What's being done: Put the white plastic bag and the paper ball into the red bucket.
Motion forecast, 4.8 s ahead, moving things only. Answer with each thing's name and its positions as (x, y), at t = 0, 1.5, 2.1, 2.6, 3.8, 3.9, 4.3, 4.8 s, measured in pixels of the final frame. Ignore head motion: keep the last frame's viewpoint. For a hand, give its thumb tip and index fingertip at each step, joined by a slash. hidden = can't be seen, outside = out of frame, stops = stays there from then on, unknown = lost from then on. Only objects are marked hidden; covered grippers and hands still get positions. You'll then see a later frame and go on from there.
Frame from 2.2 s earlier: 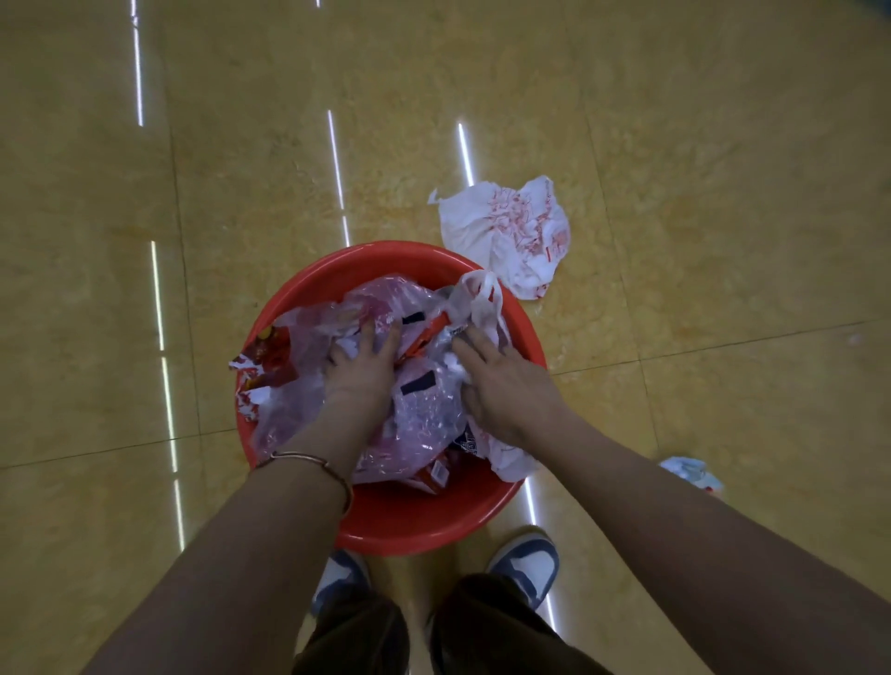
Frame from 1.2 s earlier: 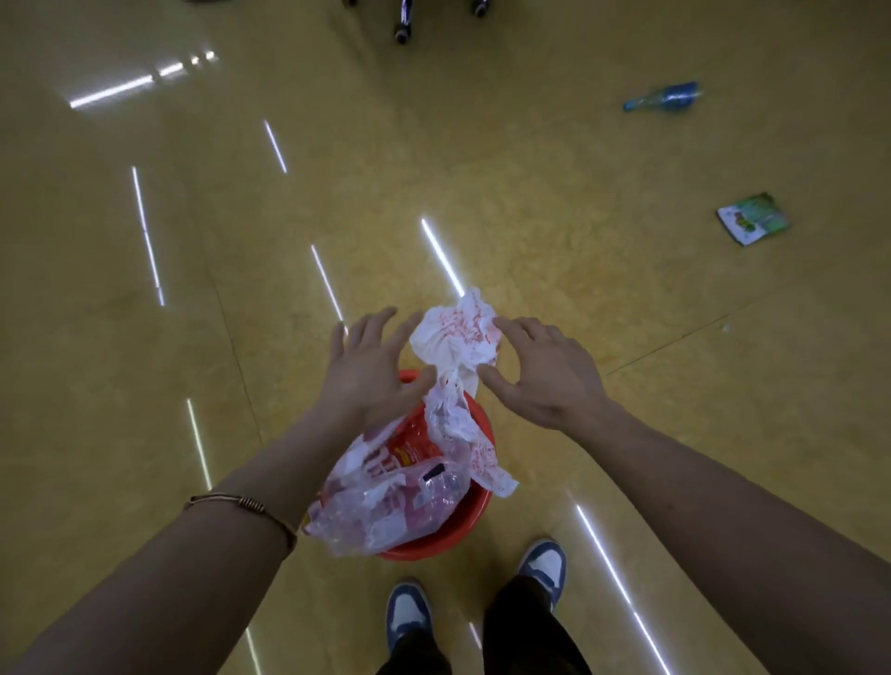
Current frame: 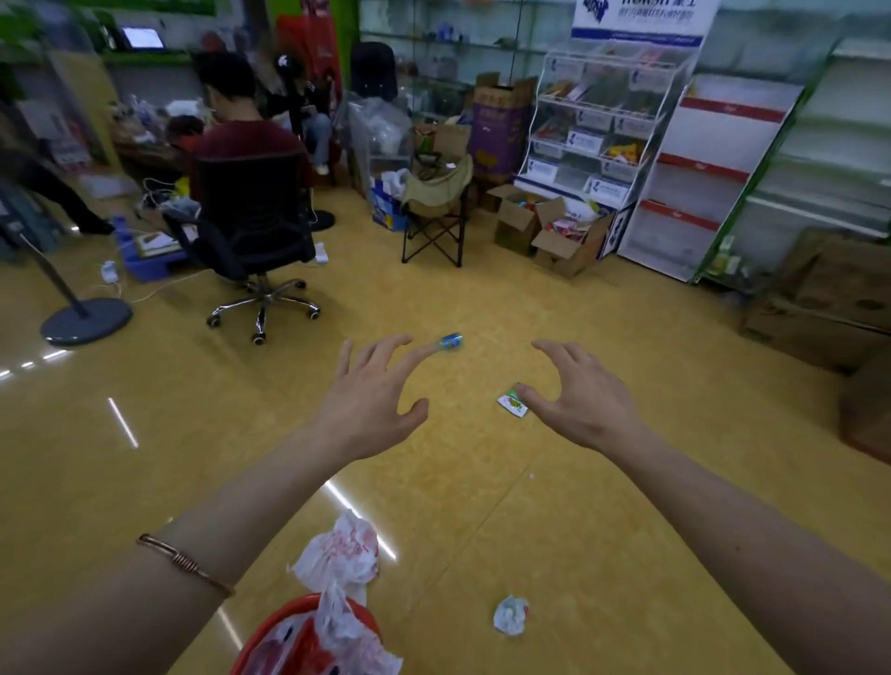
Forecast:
white plastic bag with red print: (340, 557) (340, 557) (340, 557) (340, 557) (461, 554) (471, 559) (464, 575) (467, 577)
left hand: (430, 394)/(435, 336) (401, 489)/(386, 460) (379, 528)/(362, 509) (375, 539)/(351, 517) (458, 549)/(462, 540) (468, 554)/(473, 546) (467, 567)/(472, 560) (470, 569)/(475, 562)
right hand: (518, 380)/(534, 334) (432, 465)/(426, 439) (404, 514)/(398, 491) (391, 527)/(384, 505) (478, 535)/(470, 512) (485, 545)/(477, 523) (517, 618)/(498, 595) (515, 605)/(504, 604)

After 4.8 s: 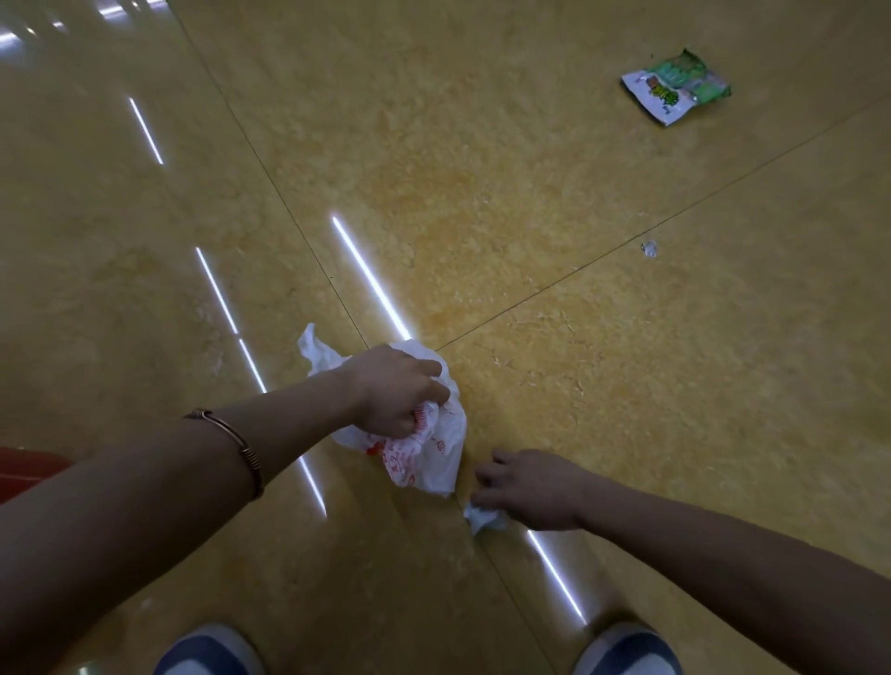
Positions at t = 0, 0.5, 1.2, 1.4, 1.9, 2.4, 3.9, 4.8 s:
white plastic bag with red print: (411, 422) (306, 152) hidden hidden hidden outside outside outside
crumpled paper ball: (487, 515) (463, 172) outside hidden outside outside outside outside
left hand: (419, 410)/(442, 397) (338, 171)/(367, 157) unknown
right hand: (515, 518)/(488, 506) (465, 176)/(466, 192) outside unknown

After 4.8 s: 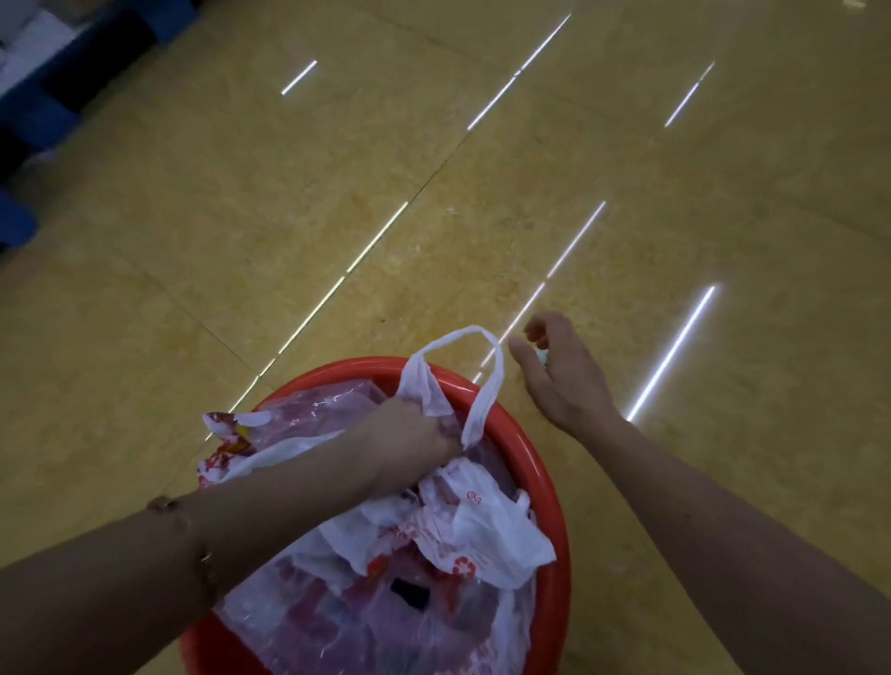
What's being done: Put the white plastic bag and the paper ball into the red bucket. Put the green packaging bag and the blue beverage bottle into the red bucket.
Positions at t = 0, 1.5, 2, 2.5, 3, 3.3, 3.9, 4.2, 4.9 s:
white plastic bag with red print: (425, 494) (420, 494) (429, 521) (397, 552) stops
crumpled paper ball: (540, 355) (537, 368) (489, 333) (324, 571) (341, 661) stops
left hand: (407, 481)/(441, 458) (420, 482)/(442, 461) (409, 503)/(428, 410) outside/(131, 491) outside/(69, 574) unknown
right hand: (512, 340)/(525, 328) (534, 385)/(527, 351) (543, 401)/(508, 259) (285, 662)/(294, 503) outside/(317, 502) unknown

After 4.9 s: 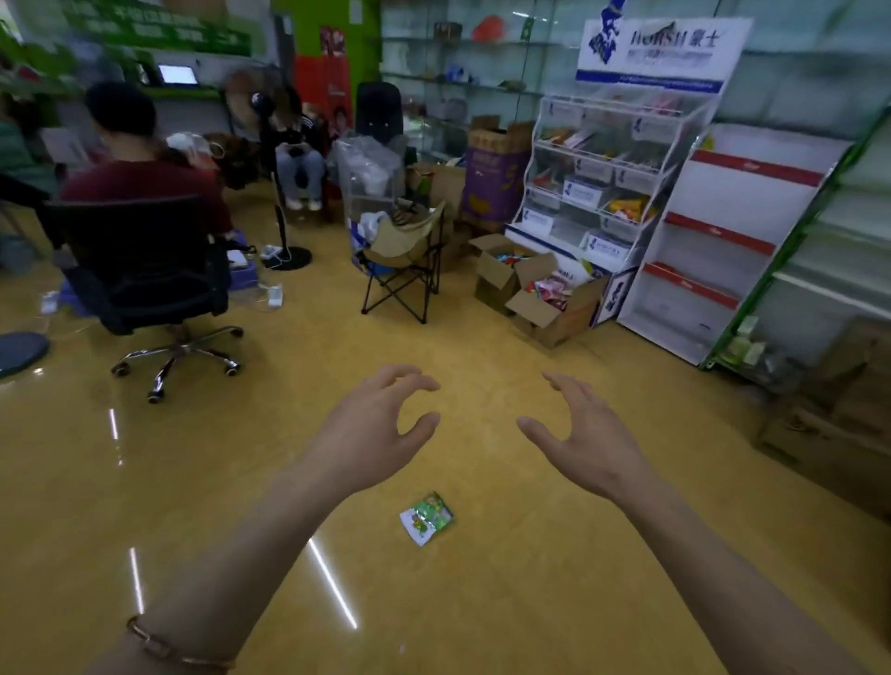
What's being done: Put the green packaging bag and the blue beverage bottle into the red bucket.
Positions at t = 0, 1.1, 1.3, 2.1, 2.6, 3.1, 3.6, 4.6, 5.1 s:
green and white snack bag: (427, 518) (427, 518) (427, 518) (427, 518) (427, 518) (427, 518) (427, 518) (423, 510) (382, 462)
left hand: (443, 411)/(443, 378) (548, 229)/(538, 209) (513, 225)/(500, 208) (413, 228)/(389, 219) (435, 262)/(418, 261) (418, 330)/(397, 329) (413, 426)/(394, 431) (418, 499)/(403, 518) (380, 457)/(365, 461)
right hand: (519, 413)/(540, 362) (569, 220)/(563, 204) (530, 217)/(519, 201) (415, 219)/(392, 209) (404, 254)/(379, 252) (380, 304)/(354, 304) (385, 400)/(362, 405) (380, 465)/(362, 473) (368, 446)/(349, 450)

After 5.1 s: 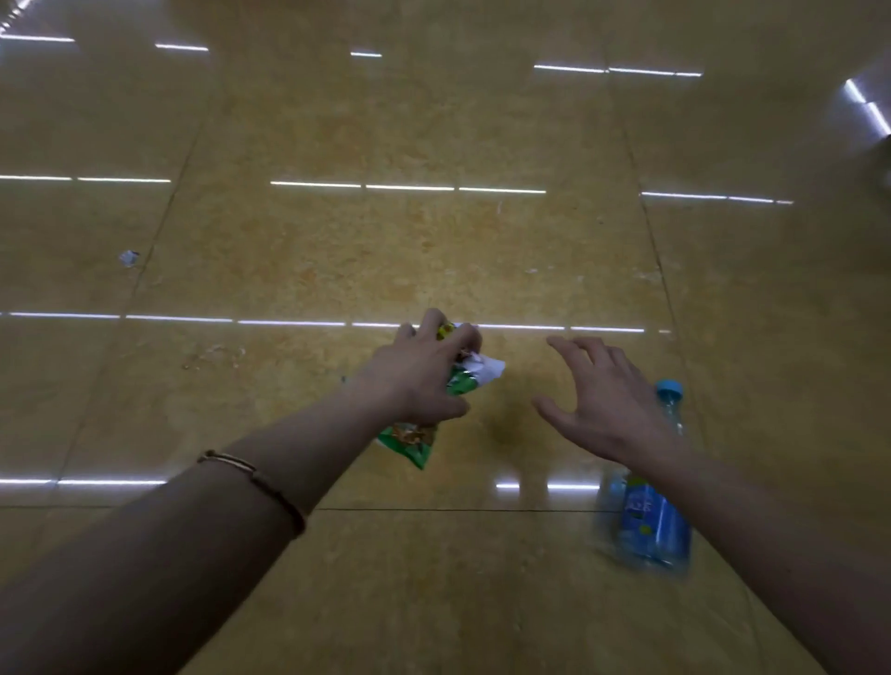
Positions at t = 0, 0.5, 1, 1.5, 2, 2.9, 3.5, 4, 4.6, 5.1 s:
green and white snack bag: (432, 390) (552, 423) (513, 414) (404, 245) hidden hidden hidden hidden hidden outside
blue plastic beverage bottle: (657, 487) (657, 487) (616, 470) (574, 287) hidden hidden hidden hidden outside outside
left hand: (463, 404)/(474, 350) (573, 437)/(593, 383) (532, 432)/(549, 378) (448, 280)/(461, 181) unknown
right hand: (532, 395)/(548, 329) (656, 451)/(695, 391) (585, 493)/(635, 403) (542, 338)/(600, 263) unknown

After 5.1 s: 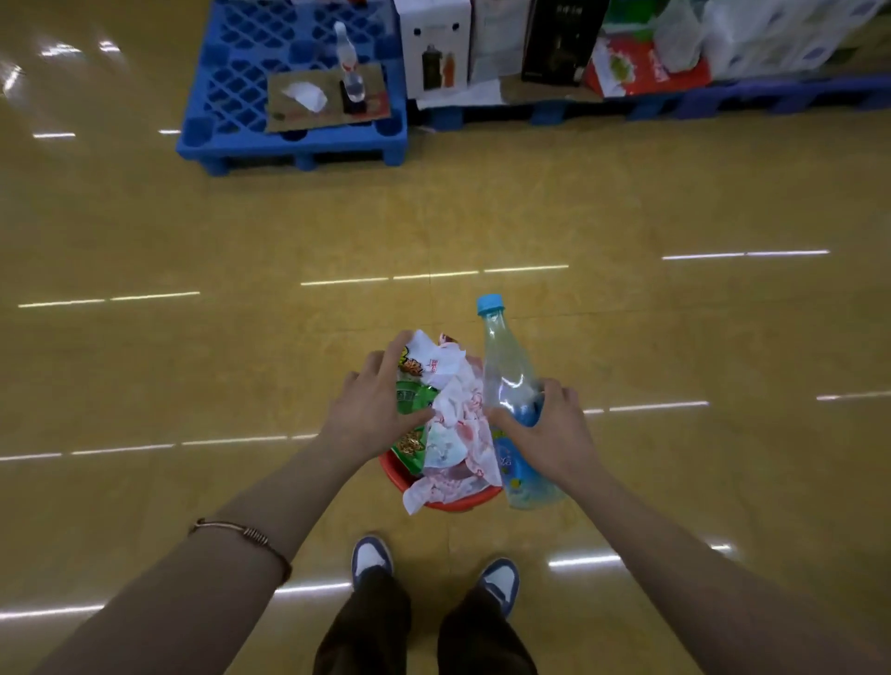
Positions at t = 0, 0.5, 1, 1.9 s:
green and white snack bag: (419, 397) (430, 414) (428, 420) (436, 420)
blue plastic beverage bottle: (515, 411) (472, 416) (457, 408) (460, 413)
left hand: (437, 407)/(407, 327) (443, 422)/(427, 369) (439, 432)/(434, 401) (456, 432)/(442, 395)
right hand: (487, 407)/(532, 382) (457, 413)/(484, 384) (456, 424)/(472, 398) (457, 426)/(473, 400)

